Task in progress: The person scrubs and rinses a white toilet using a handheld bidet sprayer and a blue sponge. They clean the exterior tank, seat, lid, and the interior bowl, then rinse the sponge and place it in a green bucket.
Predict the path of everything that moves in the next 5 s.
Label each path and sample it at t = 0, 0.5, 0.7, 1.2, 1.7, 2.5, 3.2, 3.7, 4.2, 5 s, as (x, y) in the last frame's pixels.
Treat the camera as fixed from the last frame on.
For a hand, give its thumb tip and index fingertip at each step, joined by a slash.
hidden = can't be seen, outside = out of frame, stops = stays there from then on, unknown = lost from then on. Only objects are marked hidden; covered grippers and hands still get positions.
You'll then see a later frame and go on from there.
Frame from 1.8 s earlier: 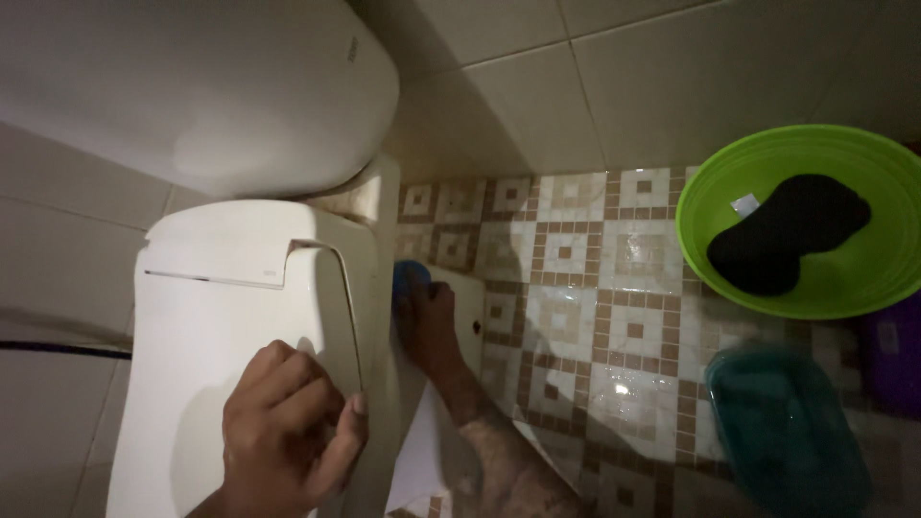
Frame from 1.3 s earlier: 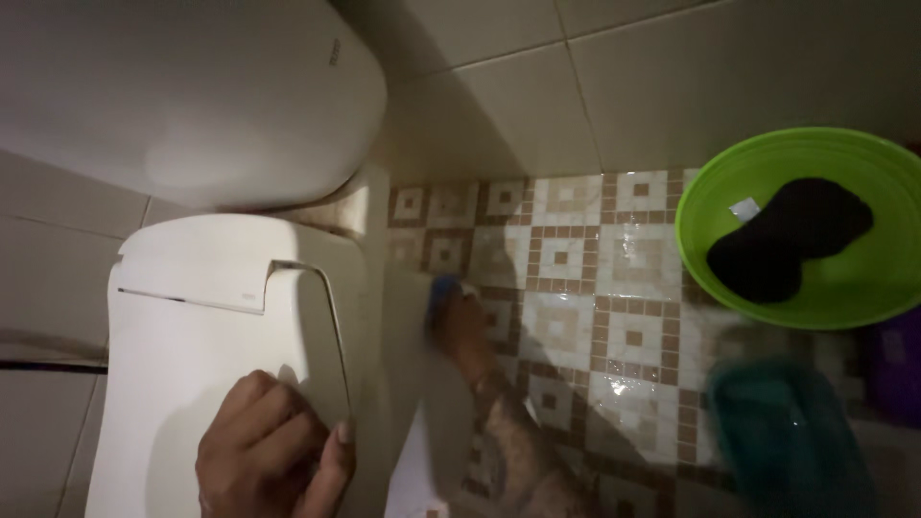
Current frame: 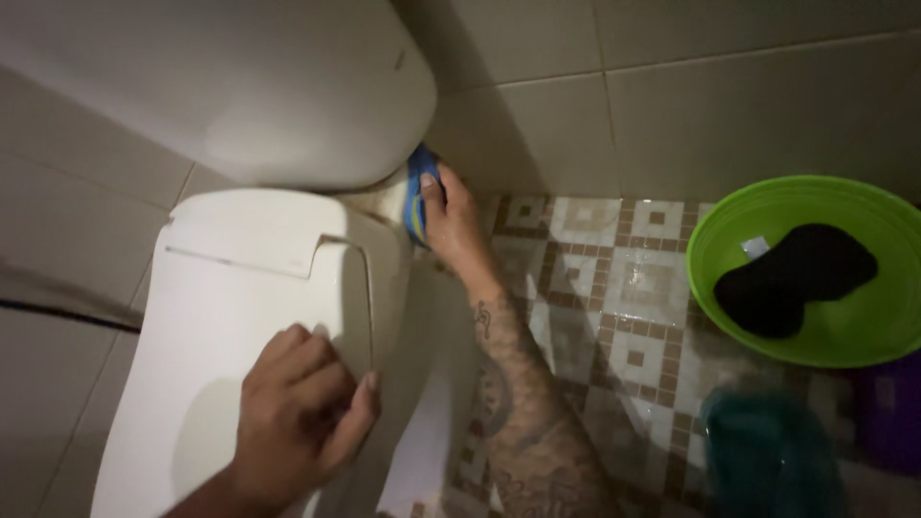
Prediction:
blue sponge: (419, 194) (410, 316) (422, 343) (429, 496) outside outside outside outside outside outside
left hand: (369, 378)/(342, 405) (305, 387)/(282, 412) (228, 338)/(221, 372) outside/(109, 495) outside outside outside outside outside outside
right hand: (431, 176)/(436, 160) (403, 313)/(412, 275) (412, 336)/(421, 308) (423, 467)/(426, 438) outside outside outside outside outside outside

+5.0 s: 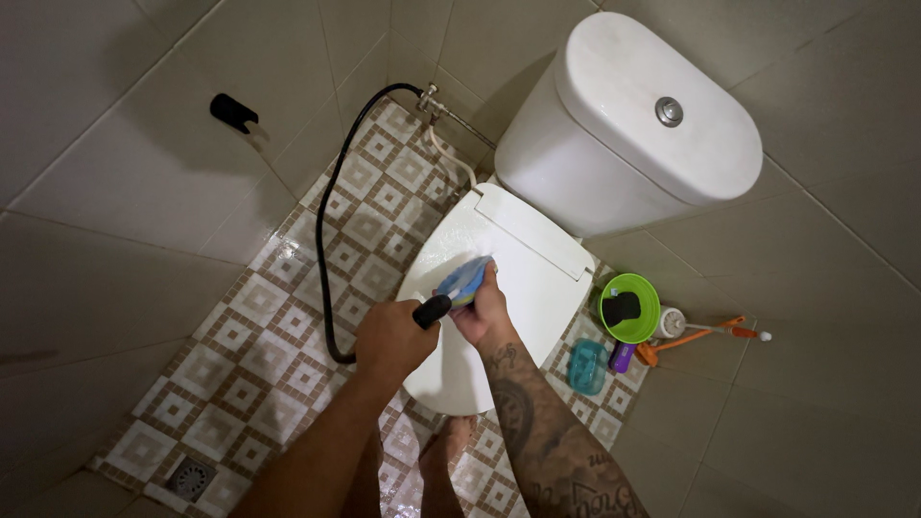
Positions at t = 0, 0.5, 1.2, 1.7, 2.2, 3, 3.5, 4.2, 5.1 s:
blue sponge: (463, 281) (426, 271) (381, 263) (374, 266) (444, 319) (518, 331) (483, 376) (461, 381) (549, 345)
black handheld bidet sprayer: (430, 311) (377, 314) (310, 319) (304, 319) (385, 348) (436, 343) (451, 337) (448, 318) (465, 364)
left hand: (432, 320)/(420, 326) (398, 318)/(382, 325) (349, 308)/(340, 320) (346, 311)/(333, 324) (395, 356)/(385, 362) (431, 359)/(416, 364) (437, 355)/(424, 364) (428, 342)/(414, 344) (447, 386)/(436, 388)
right hand: (494, 263)/(461, 265) (454, 249)/(424, 253) (405, 237)/(379, 246) (395, 240)/(370, 250) (432, 333)/(455, 306) (503, 336)/(524, 314) (477, 372)/(487, 365) (447, 394)/(450, 361) (532, 350)/(543, 327)

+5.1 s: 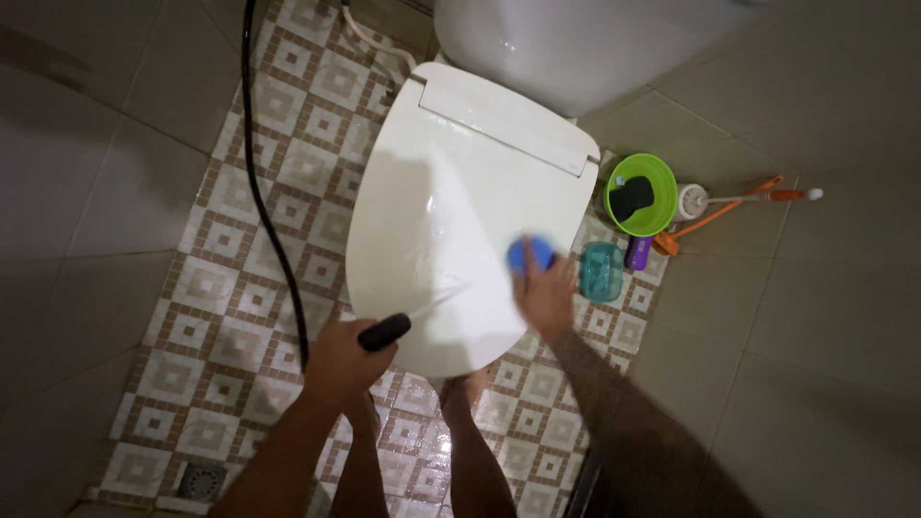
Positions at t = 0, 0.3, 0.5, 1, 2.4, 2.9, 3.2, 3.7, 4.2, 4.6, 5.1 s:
blue sponge: (531, 260) (472, 294) (459, 344) (525, 116) (384, 173) (517, 260) (401, 268) (556, 192) (468, 281) (450, 54) (632, 118)
black handheld bidet sprayer: (383, 334) (380, 326) (393, 342) (415, 231) (286, 269) (353, 349) (335, 334) (400, 324) (342, 282) (355, 170) (421, 162)
left hand: (391, 344)/(380, 347) (391, 337)/(382, 339) (404, 350)/(391, 352) (432, 240)/(418, 241) (301, 282)/(290, 285) (361, 355)/(347, 363) (349, 343)/(342, 348) (407, 334)/(397, 337) (363, 287)/(352, 296) (377, 179)/(369, 190) (434, 179)/(425, 184)
right hand: (510, 269)/(521, 239) (459, 299)/(473, 272) (450, 351)/(452, 314) (506, 137)/(524, 97) (384, 200)/(376, 161) (501, 266)/(516, 237) (397, 298)/(403, 257) (531, 212)/(549, 175) (472, 294)/(463, 265) (443, 77)/(453, 30) (603, 123)/(632, 100)

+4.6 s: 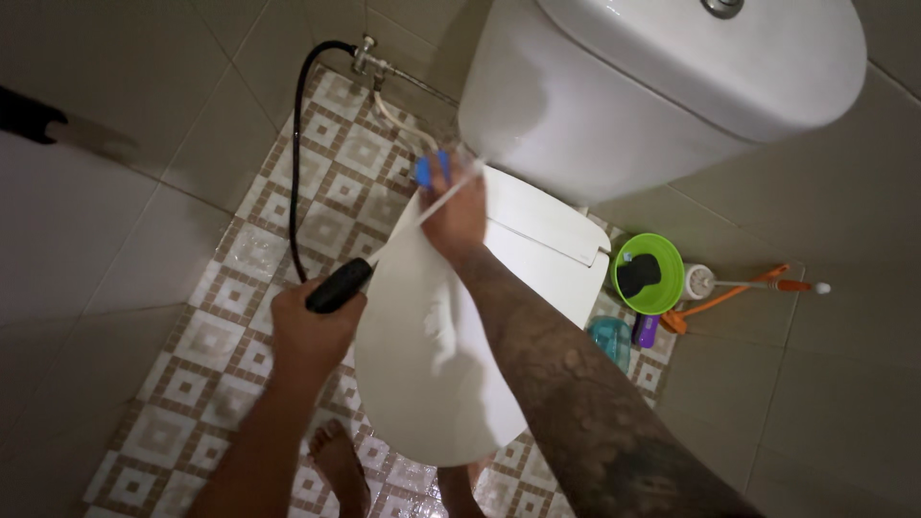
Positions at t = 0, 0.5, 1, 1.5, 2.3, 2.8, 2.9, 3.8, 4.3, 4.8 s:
blue sponge: (433, 173) (600, 225) (554, 276) outside outside (753, 9) outside outside (502, 59) hidden
black handheld bidet sprayer: (338, 286) (400, 277) (462, 264) (551, 65) (425, 18) (516, 79) (501, 69) (366, 88) (375, 150) (308, 181)
left hand: (358, 294)/(351, 302) (411, 293)/(404, 296) (473, 282)/(450, 288) (571, 101)/(545, 107) (465, 42)/(446, 66) (537, 102)/(510, 122) (528, 92)/(502, 110) (385, 106)/(373, 129) (390, 159)/(378, 166) (321, 194)/(316, 202)
right hand: (427, 191)/(436, 154) (574, 228)/(599, 209) (546, 282)/(575, 256) (694, 8)/outside outside (713, 43)/outside (631, 41)/outside outside (533, 99)/(492, 71) (464, 140)/(472, 132)

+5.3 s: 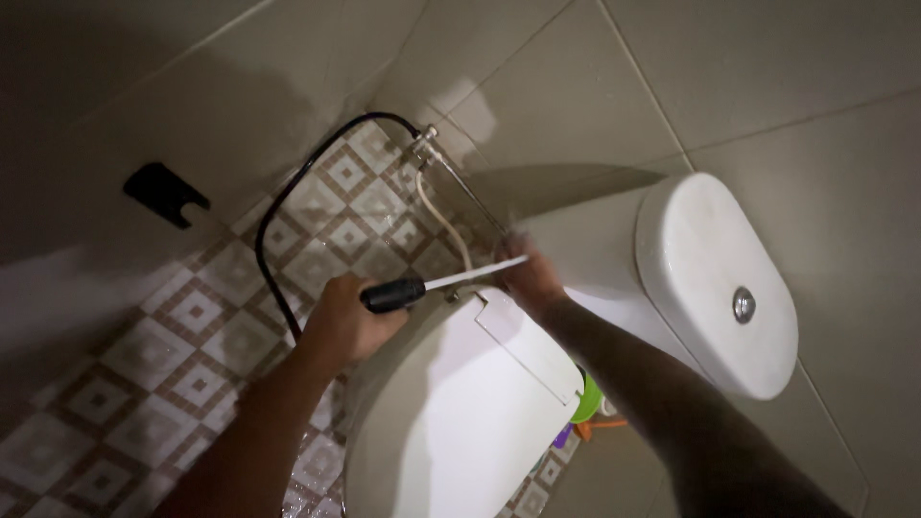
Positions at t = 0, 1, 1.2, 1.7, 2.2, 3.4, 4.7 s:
blue sponge: hidden (552, 312) (518, 243) (541, 306) (547, 340) (616, 287) (533, 297)
black handheld bidet sprayer: (391, 295) (419, 376) (397, 387) (406, 396) (405, 414) (634, 384) (530, 390)
left hand: (398, 315)/(384, 309) (423, 394)/(408, 393) (402, 405)/(390, 401) (407, 413)/(393, 413) (410, 430)/(398, 426) (633, 393)/(620, 401) (536, 397)/(520, 408)
right hand: (515, 273)/(510, 252) (575, 345)/(547, 313) (529, 288)/(506, 251) (553, 339)/(535, 314) (570, 376)/(545, 350) (625, 302)/(609, 287) (536, 293)/(532, 279)

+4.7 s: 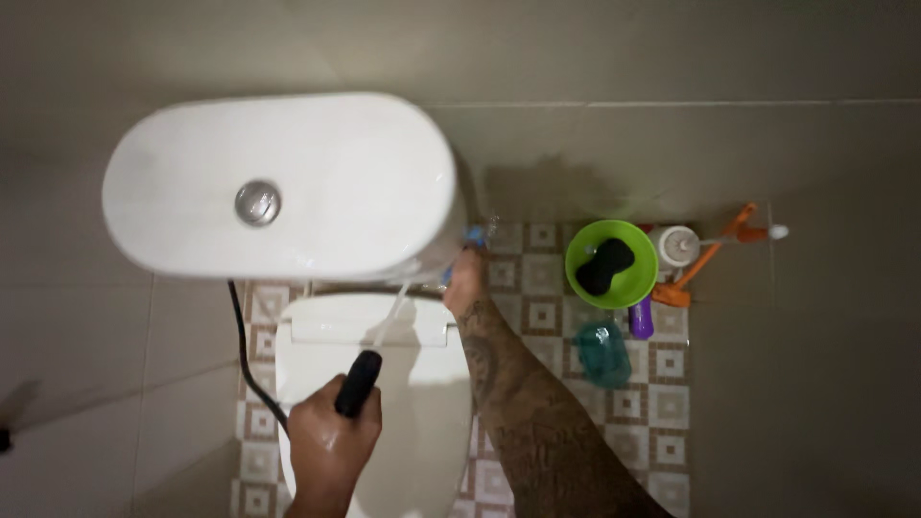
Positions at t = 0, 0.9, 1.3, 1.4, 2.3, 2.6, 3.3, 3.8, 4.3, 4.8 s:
blue sponge: (471, 245) (475, 448) (469, 472) (475, 495) (382, 159) (327, 157) outside (263, 79) outside (484, 136)
black handheld bidet sprayer: (358, 384) (198, 494) outside outside (60, 316) (97, 246) (142, 170) (177, 156) (175, 134) (279, 182)
white toilet lid: (386, 424) (386, 424) (359, 384) (326, 407) (211, 154) (240, 191) stops
left hand: (370, 387)/(354, 408) (209, 507)/(211, 501) outside outside (66, 322)/(63, 347) (102, 251)/(99, 273) (154, 184)/(152, 184) (192, 167)/(191, 164) (193, 158)/(193, 144) (283, 199)/(283, 189)
right hand: (465, 241)/(459, 229) (473, 436)/(474, 424) (467, 452)/(469, 439) (466, 471)/(467, 438) (357, 170)/(413, 131) (293, 161)/(361, 126) (223, 15)/outside (290, 88)/(233, 56) outside (458, 135)/(503, 118)

